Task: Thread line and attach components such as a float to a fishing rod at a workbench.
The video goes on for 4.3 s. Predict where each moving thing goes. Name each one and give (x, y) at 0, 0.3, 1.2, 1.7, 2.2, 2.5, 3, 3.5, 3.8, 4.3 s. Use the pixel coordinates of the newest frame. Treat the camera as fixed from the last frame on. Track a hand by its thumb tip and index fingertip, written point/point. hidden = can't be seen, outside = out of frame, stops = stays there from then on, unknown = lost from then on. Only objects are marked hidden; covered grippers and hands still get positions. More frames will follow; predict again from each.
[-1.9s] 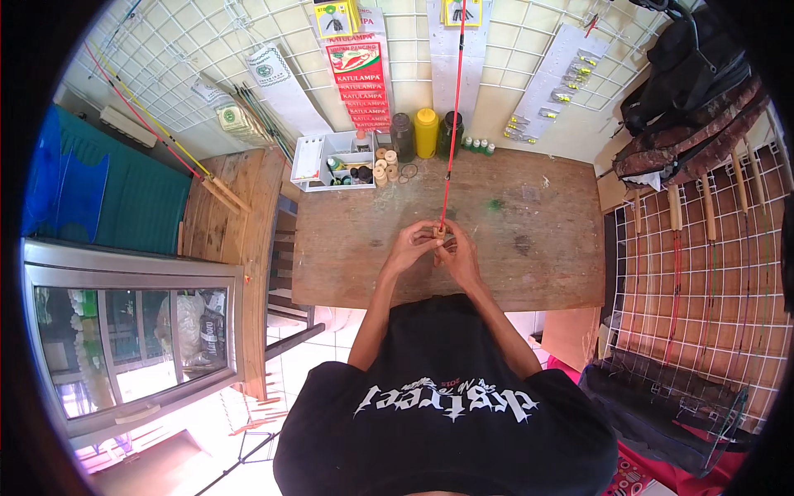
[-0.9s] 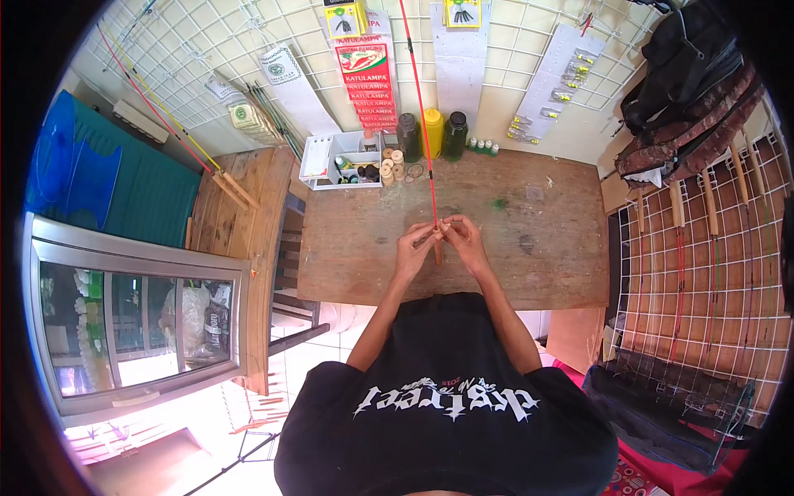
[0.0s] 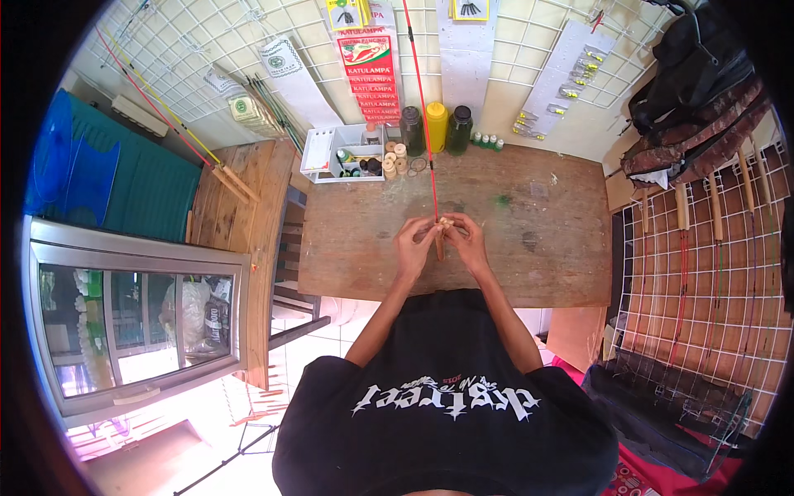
red fishing rod with wooden handle and spool: (424, 117) (432, 117) (424, 117) (409, 125) (414, 125) (420, 118) (409, 87) (377, 91) (315, 78) (215, 61)
left hand: (440, 229)/(435, 220) (440, 238)/(434, 232) (441, 240)/(433, 231) (432, 247)/(425, 234) (431, 250)/(422, 234) (432, 244)/(425, 231) (426, 233)/(417, 220) (400, 234)/(394, 225) (363, 222)/(356, 214) (266, 187)/(264, 182)
right hand: (448, 224)/(446, 215) (448, 225)/(446, 216) (446, 226)/(443, 216) (439, 221)/(435, 206) (421, 226)/(420, 222) (426, 224)/(420, 218) (419, 210)/(412, 205) (392, 201)/(386, 200) (345, 191)/(342, 188) (238, 153)/(237, 149)

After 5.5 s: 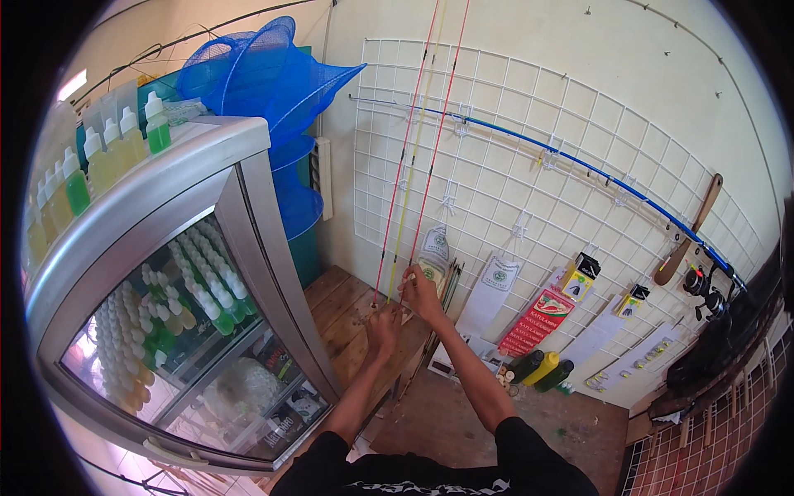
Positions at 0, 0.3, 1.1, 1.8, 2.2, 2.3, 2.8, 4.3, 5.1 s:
red fishing rod with wooden handle and spool: (424, 198) (421, 195) (425, 199) (418, 236) stops
red fishing rod with wooden handle: (392, 205) (392, 201) (412, 205) (394, 228) (401, 233) stops
left hand: (399, 312)/(397, 310) (389, 301)/(386, 300) (391, 283)/(390, 271) (375, 284)/(371, 270) (384, 308)/(372, 289) (389, 325)/(378, 308) (414, 384)/(409, 371) (417, 398)/(414, 386) (408, 391)/(404, 379)
right hand: (404, 281)/(405, 277) (402, 281)/(403, 276) (403, 286)/(405, 281) (406, 300)/(409, 287) (420, 329)/(423, 318) (424, 336)/(426, 327) (436, 304)/(440, 300) (441, 310)/(446, 311) (422, 337)/(426, 336)

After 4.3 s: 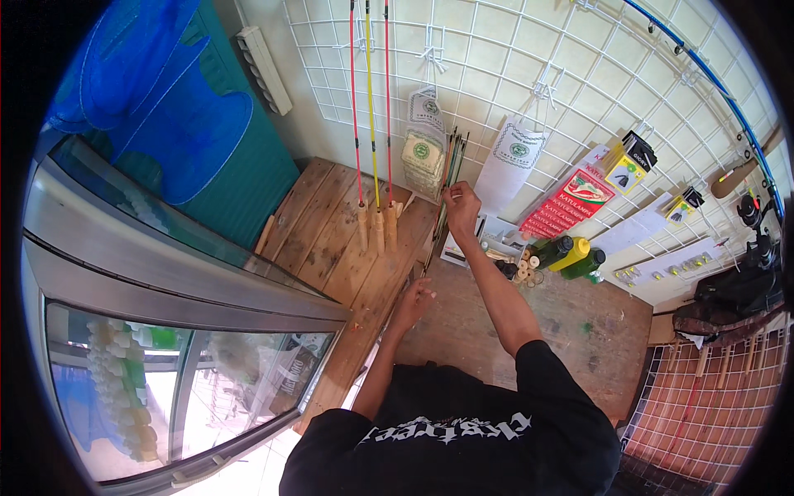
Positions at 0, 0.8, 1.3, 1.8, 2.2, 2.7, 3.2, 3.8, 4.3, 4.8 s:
pale yellow fishing rod: hidden (432, 231) (446, 248) (548, 265) (577, 275) (566, 324) (674, 288) (635, 244) (640, 249) (640, 251)
left hand: (433, 296)/(428, 281) (423, 288)/(416, 274) (419, 289)/(414, 275) (424, 307)/(420, 300) (440, 322)/(435, 313) (547, 331)/(536, 326) (690, 321)/(679, 312) (601, 287)/(602, 254) (543, 332)/(545, 312) (547, 343)/(551, 318)
right hand: (448, 189)/(454, 189) (428, 227)/(433, 225) (464, 229)/(465, 224) (632, 240)/(628, 227) (669, 266)/(673, 227) (488, 371)/(484, 344) (551, 372)/(541, 366) (569, 311)/(570, 303) (568, 311)/(571, 302) (562, 336)/(568, 324)

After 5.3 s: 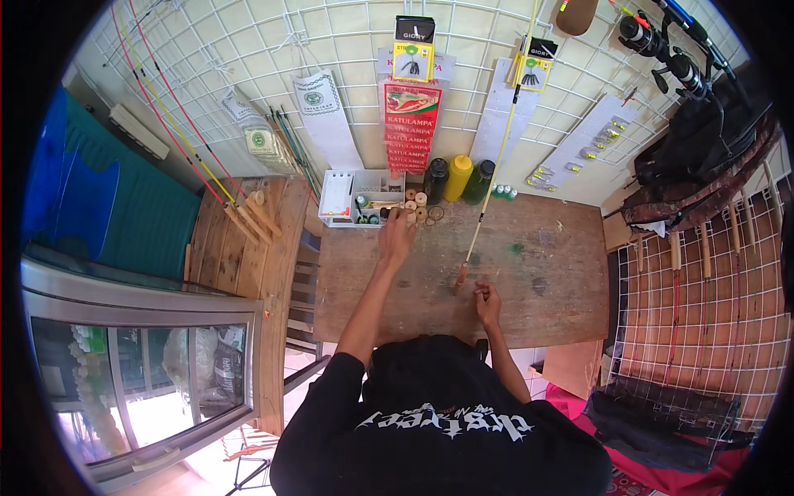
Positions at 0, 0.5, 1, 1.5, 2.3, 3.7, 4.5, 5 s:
small wooden line spool: hidden hidden hidden (424, 225) (445, 263) (454, 276) (441, 275) (449, 293)
left hand: (411, 226)/(408, 213) (419, 212)/(417, 194) (420, 207)/(413, 188) (424, 240)/(419, 218) (448, 275)/(436, 250) (452, 290)/(457, 263) (440, 286)/(443, 267) (442, 292)/(449, 282)
right hand: (477, 289)/(479, 280) (473, 292)/(473, 284) (472, 292)/(472, 285) (498, 279)/(501, 274) (459, 275)/(464, 267) (465, 283)/(471, 272) (460, 287)/(455, 287) (471, 280)/(469, 284)

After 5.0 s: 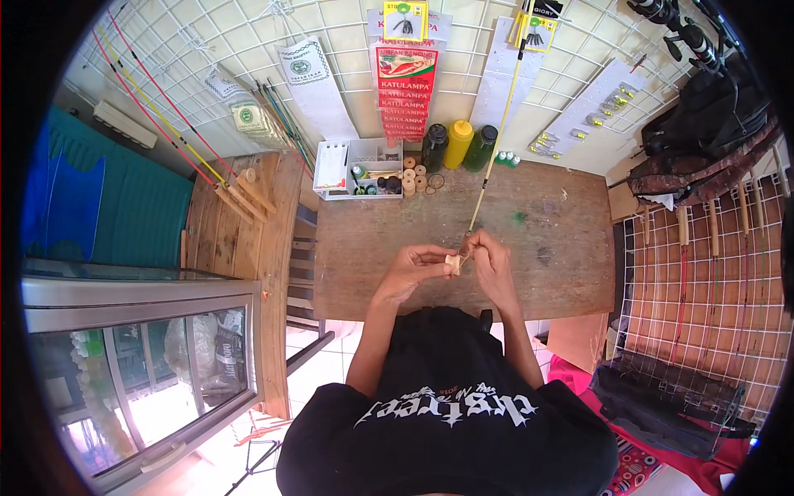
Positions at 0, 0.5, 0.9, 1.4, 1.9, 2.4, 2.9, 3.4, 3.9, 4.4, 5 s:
small wooden line spool: (453, 264) (418, 236) (426, 242) (444, 249) (424, 251) (378, 245) (279, 249) (391, 277) stops
left hand: (445, 264)/(453, 252) (407, 240)/(415, 230) (427, 248)/(426, 229) (446, 259)/(446, 236) (418, 259)/(419, 242) (373, 253)/(374, 238) (275, 254)/(272, 247) (396, 284)/(389, 270) (394, 269)/(383, 256) (396, 269)/(386, 259) (395, 273)/(385, 262)
right hand: (476, 250)/(474, 255) (500, 248)/(493, 250) (495, 259)/(500, 248) (461, 246)/(462, 238) (499, 241)/(498, 238) (586, 236)/(583, 235) (641, 262)/(635, 261) (501, 214)/(503, 212) (482, 201)/(485, 198) (485, 197)/(494, 199) (485, 196)/(493, 195)

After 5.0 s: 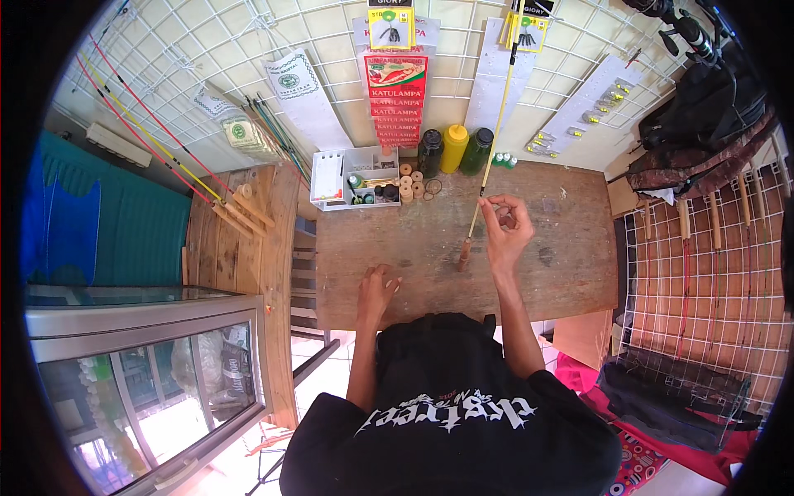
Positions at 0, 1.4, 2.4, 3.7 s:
left hand: (398, 280)/(387, 270) (474, 225)/(473, 204) (478, 221)/(477, 213) (479, 222)/(474, 219)
right hand: (484, 201)/(493, 200) (483, 201)/(489, 196) (518, 111)/(526, 106) (508, 88)/(525, 81)

